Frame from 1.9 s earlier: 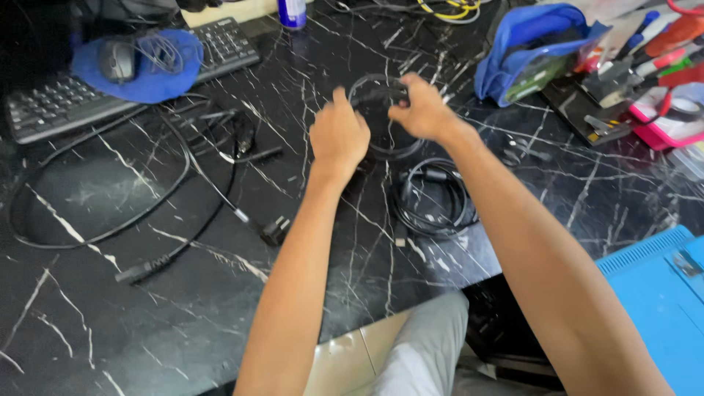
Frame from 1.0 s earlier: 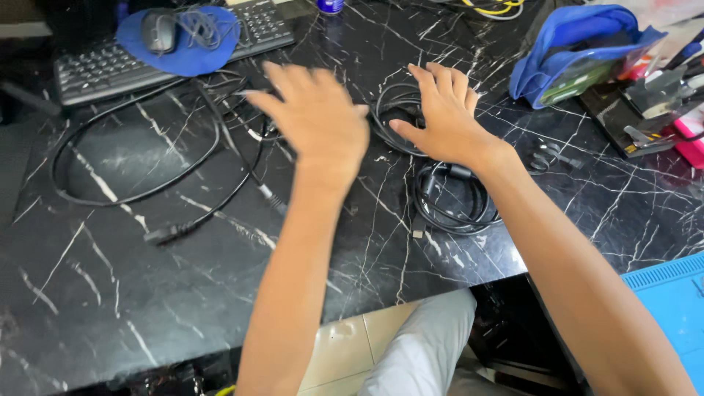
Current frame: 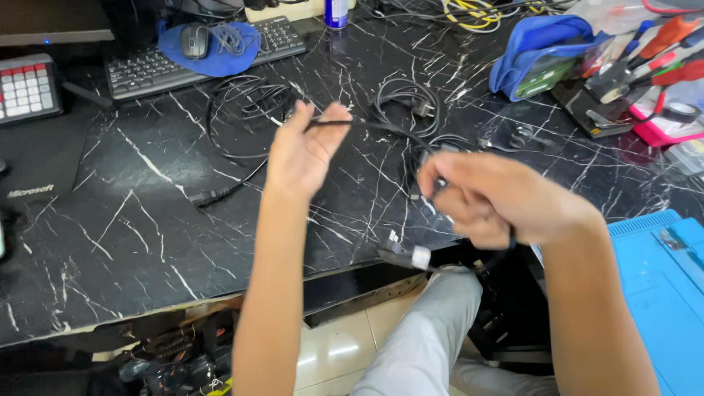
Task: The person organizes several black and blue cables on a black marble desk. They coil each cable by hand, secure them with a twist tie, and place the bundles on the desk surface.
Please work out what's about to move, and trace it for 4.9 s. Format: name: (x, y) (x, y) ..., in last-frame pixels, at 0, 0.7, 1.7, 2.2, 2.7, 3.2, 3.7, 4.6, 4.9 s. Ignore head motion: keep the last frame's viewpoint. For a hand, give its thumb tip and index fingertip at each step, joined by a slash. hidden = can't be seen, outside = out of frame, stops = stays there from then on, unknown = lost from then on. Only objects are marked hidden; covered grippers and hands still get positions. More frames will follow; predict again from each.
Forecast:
thick black power cable with white tag: (363, 125) (299, 108) (570, 151) (573, 167) (503, 188) (583, 167) (494, 222) (551, 232) (443, 131)
left hand: (305, 103)/(312, 109) (541, 150)/(532, 140) (443, 96)/(477, 181) (461, 125)/(444, 113) outside outside (684, 109)/(622, 140) (610, 102)/(646, 172) outside/(511, 52)
right hand: (437, 164)/(431, 199) (556, 68)/(413, 118) outside/(693, 361) (682, 311)/(647, 370) (591, 309)/(574, 319) (595, 243)/(639, 219) (544, 284)/(535, 285) (696, 192)/outside (611, 236)/(561, 226)

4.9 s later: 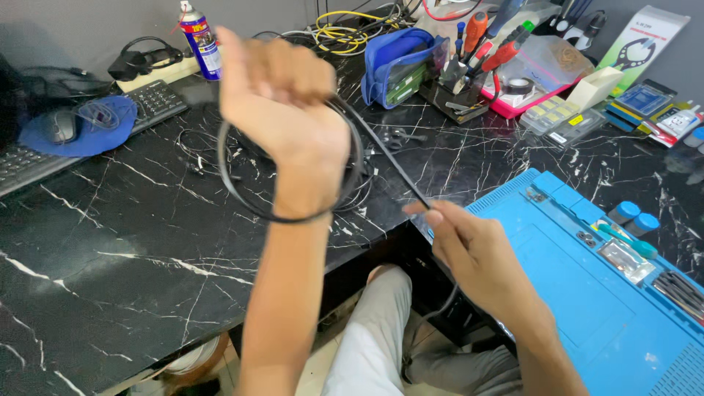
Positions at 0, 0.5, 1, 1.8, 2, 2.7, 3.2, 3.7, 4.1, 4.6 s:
thick black power cable with white tag: (295, 160) (306, 181) (392, 250) (165, 131) (147, 124) (376, 226) (346, 229) (235, 178) (372, 152) (429, 188)
left hand: (220, 33)/(269, 93) (345, 93)/(339, 102) (428, 219)/(469, 181) (42, 37)/(121, 66) (6, 39)/(100, 61) (442, 139)/(460, 111) (321, 102)/(358, 167) (185, 34)/(234, 96) (344, 119)/(340, 113) (401, 156)/(400, 164)
right hand: (432, 216)/(403, 217) (380, 303)/(389, 314) (445, 187)/(486, 209) (398, 273)/(376, 243) (398, 322)/(367, 281) (411, 142)/(457, 152) (434, 186)/(476, 210) (426, 310)/(429, 239) (386, 341)/(373, 280) (443, 207)/(451, 205)

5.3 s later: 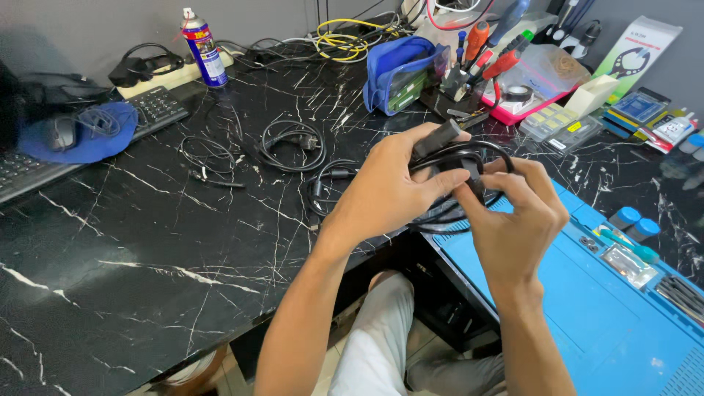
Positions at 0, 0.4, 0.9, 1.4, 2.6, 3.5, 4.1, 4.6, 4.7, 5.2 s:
thick black power cable with white tag: (456, 181) (454, 188) (452, 198) (446, 204) (445, 210) (432, 226) (440, 222) (435, 221) (433, 220) (396, 165)
left hand: (465, 174)/(469, 138) (461, 177)/(477, 135) (465, 182)/(473, 167) (434, 165)/(426, 158) (406, 202)/(432, 188) (399, 193)/(386, 217) (391, 204)/(412, 187) (393, 203)/(405, 203) (386, 202)/(392, 190) (357, 157)/(353, 133)
right hand: (462, 172)/(477, 182) (457, 186)/(495, 136) (472, 189)/(481, 161) (481, 170)/(461, 142) (480, 177)/(496, 156) (464, 204)/(465, 189) (486, 192)/(477, 194) (458, 189)/(459, 185) (452, 189)/(454, 184) (415, 143)/(423, 132)

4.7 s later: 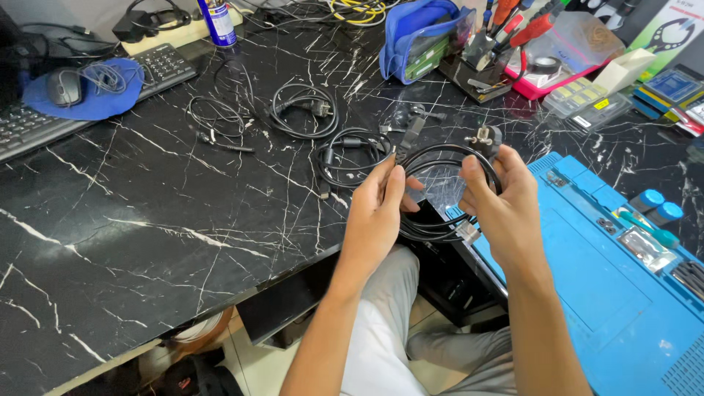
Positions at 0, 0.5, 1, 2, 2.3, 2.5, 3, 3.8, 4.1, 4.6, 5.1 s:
thick black power cable with white tag: (445, 191) (411, 133) (362, 79) (361, 99) (353, 87) stops
thin black power cord: (219, 123) (219, 123) (219, 123) (219, 123) (219, 123) (225, 119) (184, 104) (564, 151) (607, 217) (573, 264) (513, 300)
left hand: (399, 168)/(405, 157) (370, 120)/(368, 95) (324, 70)/(331, 77) (330, 78)/(324, 62) (252, 71)/(259, 30) (226, 140)/(236, 105) (204, 119)/(199, 117) (546, 173)/(540, 116) (495, 184)/(508, 181) (475, 165)/(498, 166) (535, 185)/(523, 166)
right hand: (469, 158)/(471, 153) (434, 107)/(443, 96) (376, 66)/(371, 62) (368, 95)/(371, 73) (354, 80)/(358, 44) (321, 91)/(321, 56) (281, 118)/(274, 93) (541, 175)/(540, 152) (613, 215)/(615, 219) (603, 260)/(595, 282) (489, 281)/(465, 268)

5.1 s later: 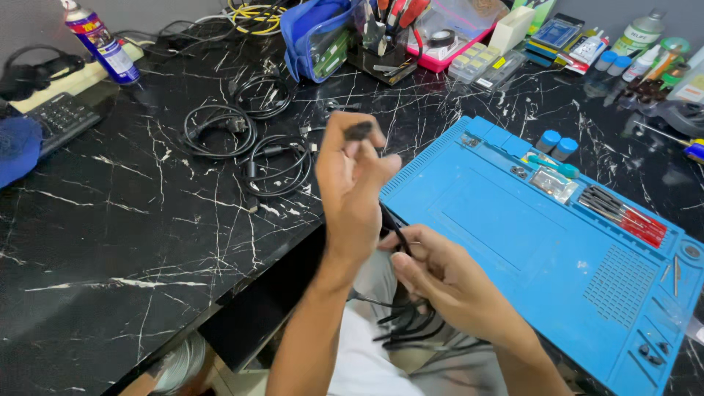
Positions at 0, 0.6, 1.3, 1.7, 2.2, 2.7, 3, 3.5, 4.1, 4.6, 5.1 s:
thin black power cord: (401, 270) (402, 268) (433, 230) (386, 201) (365, 241) (395, 289) (420, 264) (401, 243) (369, 226) (348, 206) (368, 203)
left hand: (396, 158)/(378, 144) (449, 108)/(421, 162) (441, 290)/(426, 233) (364, 191)/(386, 205) (316, 197)/(346, 229) (397, 224)/(415, 227) (443, 255)/(458, 238) (412, 222)/(434, 194) (366, 192)/(384, 212) (313, 146)/(340, 161) (337, 136)/(358, 176)
right hand: (398, 256)/(380, 250) (394, 238)/(391, 210) (498, 164)/(474, 168) (428, 219)/(410, 203) (397, 260)/(382, 251) (406, 293)/(399, 292) (421, 235)/(447, 235) (419, 233)/(415, 226) (390, 249)/(408, 242) (424, 281)/(426, 270) (396, 285)/(400, 254)

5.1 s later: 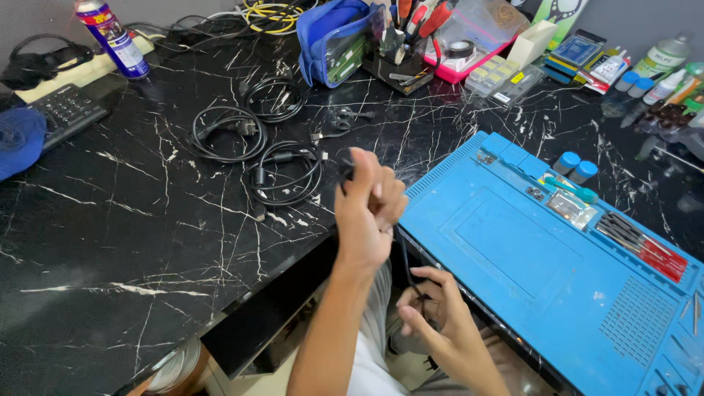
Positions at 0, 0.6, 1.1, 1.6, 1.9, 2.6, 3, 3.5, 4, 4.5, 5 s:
thin black power cord: (385, 225) (389, 266) (394, 262) (342, 214) (367, 182) (398, 256) (395, 270) (365, 258) (355, 248) (337, 221) (342, 253)
left hand: (358, 155)/(376, 196) (400, 197)/(418, 245) (409, 229)/(427, 205) (321, 163)/(349, 186) (395, 158)/(379, 172) (420, 246)/(435, 221) (417, 259)/(442, 269) (333, 201)/(364, 229) (305, 160)/(329, 197) (268, 140)/(298, 166) (300, 179)/(332, 220)
right hand: (405, 306)/(410, 273) (407, 290)/(397, 284) (417, 264)/(420, 275) (397, 294)/(387, 261) (386, 330)/(379, 327) (440, 264)/(444, 269) (422, 280)/(422, 281) (394, 291)/(401, 276) (419, 312)/(396, 291) (431, 304)/(423, 289) (459, 265)/(432, 285)

